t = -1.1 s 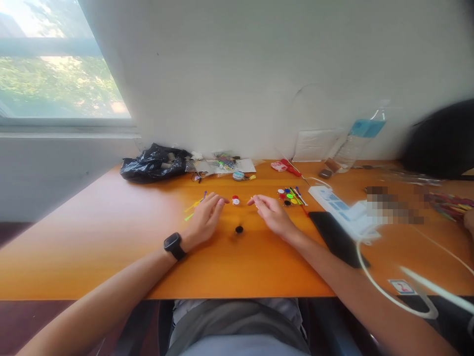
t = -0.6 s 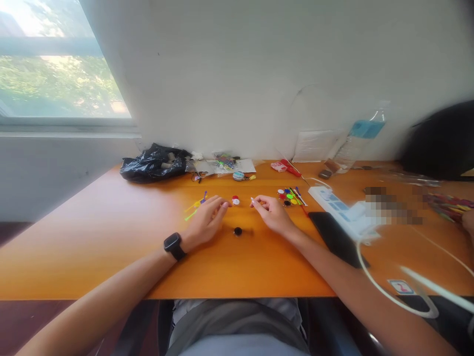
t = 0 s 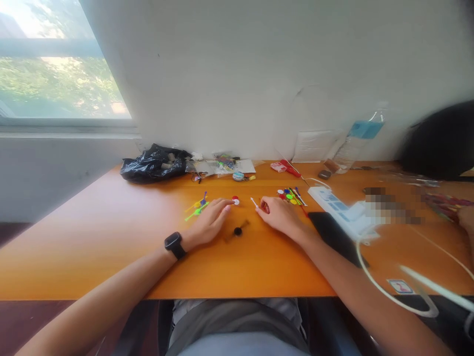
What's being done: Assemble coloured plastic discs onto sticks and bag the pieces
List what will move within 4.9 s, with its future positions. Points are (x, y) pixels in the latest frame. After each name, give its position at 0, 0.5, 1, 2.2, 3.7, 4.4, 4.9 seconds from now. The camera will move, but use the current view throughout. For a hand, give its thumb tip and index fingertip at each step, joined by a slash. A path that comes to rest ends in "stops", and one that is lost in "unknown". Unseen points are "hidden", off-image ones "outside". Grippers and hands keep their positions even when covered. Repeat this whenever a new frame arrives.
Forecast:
black disc on black stick: (238, 231) (238, 231) (238, 231) (238, 231) (238, 231) (238, 231) (222, 211)
white plastic disc: (236, 202) (237, 203) (240, 204) (243, 204) (246, 210) stops
left hand: (230, 208)/(238, 204) (230, 206)/(238, 202) (231, 207)/(241, 205) (233, 210)/(240, 209) (234, 214)/(241, 212) (241, 234)/(242, 233) (227, 211)/(223, 211)
right hand: (258, 208)/(263, 210) (259, 205)/(258, 208) (254, 205)/(253, 207) (252, 207)/(249, 210) (253, 212)/(253, 213) stops

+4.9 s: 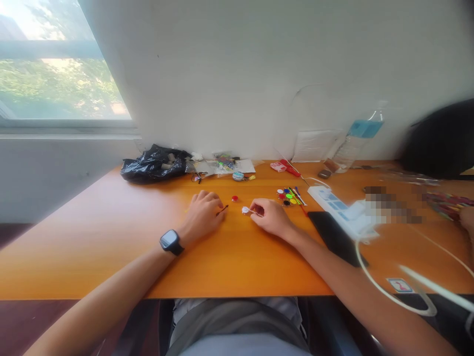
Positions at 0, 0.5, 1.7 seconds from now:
black disc on black stick: (221, 211) (215, 202) (211, 199)
left hand: (227, 211)/(223, 211) (218, 203)/(213, 199) (215, 204)/(213, 196)

